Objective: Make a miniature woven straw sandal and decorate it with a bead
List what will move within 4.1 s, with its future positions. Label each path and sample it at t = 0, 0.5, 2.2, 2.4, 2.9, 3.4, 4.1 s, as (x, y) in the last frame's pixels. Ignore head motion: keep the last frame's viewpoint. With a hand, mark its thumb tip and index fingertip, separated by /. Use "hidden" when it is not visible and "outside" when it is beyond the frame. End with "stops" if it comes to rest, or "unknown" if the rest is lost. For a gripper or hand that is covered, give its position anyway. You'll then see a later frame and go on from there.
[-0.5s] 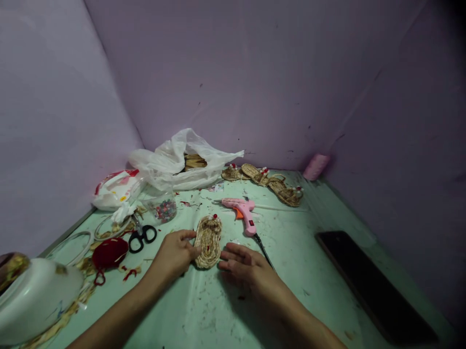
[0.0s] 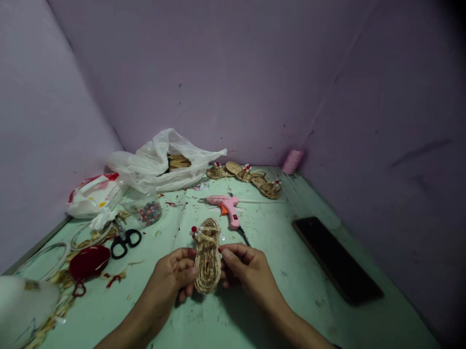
miniature woven straw sandal with beads: (208, 256) (212, 259) (211, 272) (212, 273) (209, 263) (212, 269) (210, 270)
left hand: (204, 265)/(199, 257) (206, 267)/(199, 260) (200, 268)/(205, 264) (201, 271)/(206, 269) unknown
right hand: (221, 249)/(218, 254) (221, 252)/(221, 254) (228, 267)/(217, 257) (228, 269)/(224, 264) (224, 281)/(223, 252) (221, 289)/(221, 257) (238, 261)/(237, 263)

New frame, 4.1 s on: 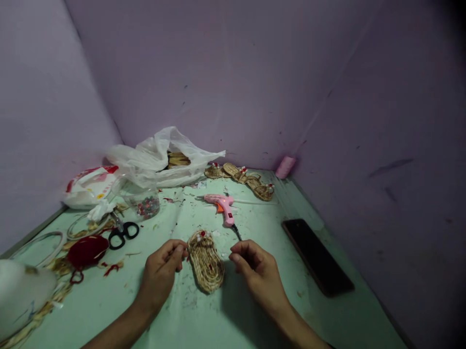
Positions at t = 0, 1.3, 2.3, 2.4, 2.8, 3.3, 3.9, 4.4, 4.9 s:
pink hot glue gun: (222, 205) (222, 205) (222, 205) (222, 205) (222, 205) (233, 199) (240, 203) stops
tapered dried corn husk: hidden hidden hidden hidden hidden hidden hidden (175, 162) (186, 151)
left hand: (184, 245)/(186, 249) (199, 269)/(196, 265) (175, 245)/(175, 253) (174, 241)/(173, 250) (178, 243)/(177, 251) (178, 246)/(179, 254) (179, 249)/(184, 256) unknown
right hand: (231, 254)/(230, 256) (217, 279)/(224, 257) (224, 265)/(228, 268) (235, 258)/(238, 262) (228, 220)/(236, 219) (234, 211)/(240, 213) (192, 173)/(194, 180) (178, 164)/(182, 162) (200, 149)/(204, 152)

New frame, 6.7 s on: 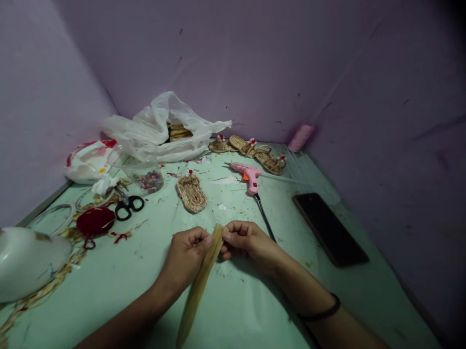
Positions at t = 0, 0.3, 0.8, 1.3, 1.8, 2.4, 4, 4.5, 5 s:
tapered dried corn husk: (201, 279) (197, 277) (209, 275) (227, 258) (217, 264) (209, 274) (213, 266) (203, 241) (214, 270)
left hand: (218, 236)/(213, 251) (223, 238)/(221, 249) (219, 232)/(207, 240) (211, 227)/(205, 238) (222, 237)/(218, 234) (223, 240)/(218, 242) (224, 243)/(221, 245) (212, 230)/(202, 235) (225, 250)/(223, 234)
right hand: (223, 236)/(224, 239) (221, 235)/(224, 240) (213, 242)/(223, 238) (223, 230)/(226, 234) (219, 235)/(225, 234) (206, 270)/(207, 235) (218, 244)/(223, 247) (269, 211)/(272, 208) (214, 246)/(218, 248)

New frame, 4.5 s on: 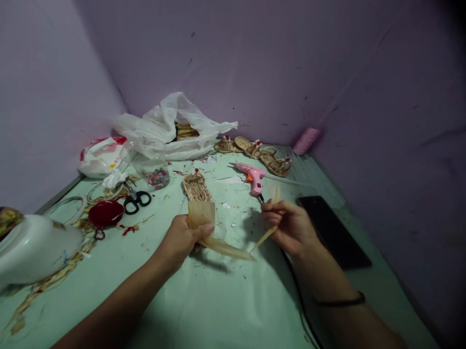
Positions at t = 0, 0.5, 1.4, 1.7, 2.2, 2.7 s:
tapered dried corn husk: (208, 237) (218, 264) (217, 234) (201, 245) (215, 263) (221, 267)
left hand: (217, 227)/(207, 231) (229, 246)/(227, 231) (222, 226)/(218, 230) (217, 226)/(211, 229) (230, 243)/(225, 235) (227, 238)/(220, 249)
right hand: (274, 210)/(276, 208) (219, 241)/(222, 244) (255, 221)/(254, 222) (315, 199)/(325, 205) (223, 236)/(228, 240) (225, 241)/(227, 243)

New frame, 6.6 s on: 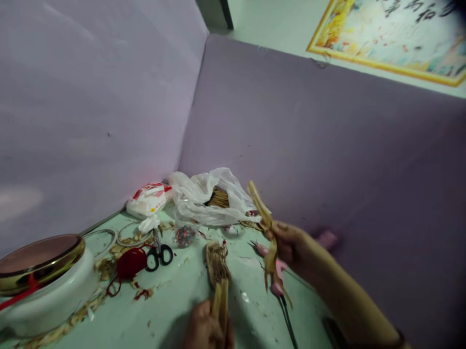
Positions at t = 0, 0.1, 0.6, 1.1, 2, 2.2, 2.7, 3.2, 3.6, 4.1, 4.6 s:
tapered dried corn husk: (219, 308) (217, 328) outside outside outside outside outside outside (234, 345) outside hidden
long wide dried corn husk: (269, 238) (276, 304) outside outside outside outside outside outside outside outside outside
left hand: (226, 320)/(227, 313) (226, 321)/(227, 311) (255, 348)/(239, 348) outside outside outside (256, 345)/outside outside outside outside outside
right hand: (267, 224)/(269, 234) (272, 284)/(267, 287) outside outside outside outside outside outside outside outside outside

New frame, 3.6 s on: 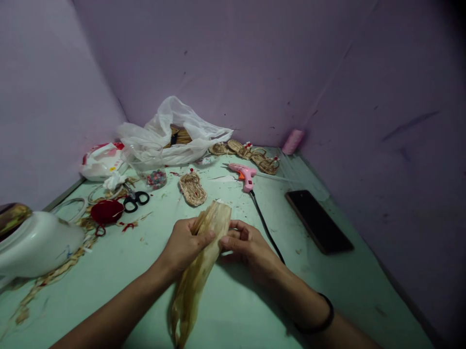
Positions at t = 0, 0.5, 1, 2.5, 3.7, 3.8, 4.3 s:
tapered dried corn husk: (198, 227) (202, 232) hidden (191, 270) (191, 264) stops
long wide dried corn husk: (202, 264) (206, 265) (209, 260) (216, 270) (218, 266) (219, 269) (216, 265)
left hand: (221, 235)/(216, 233) (226, 247)/(224, 245) (225, 242)/(223, 240) (226, 249)/(221, 253) (227, 251)/(221, 249) (228, 253)/(220, 254) (226, 246)/(216, 255)
right hand: (220, 241)/(222, 228) (221, 248)/(226, 228) (226, 242)/(226, 224) (219, 251)/(219, 249) (221, 237)/(226, 235) (217, 243)/(226, 243) (220, 247)/(228, 251)

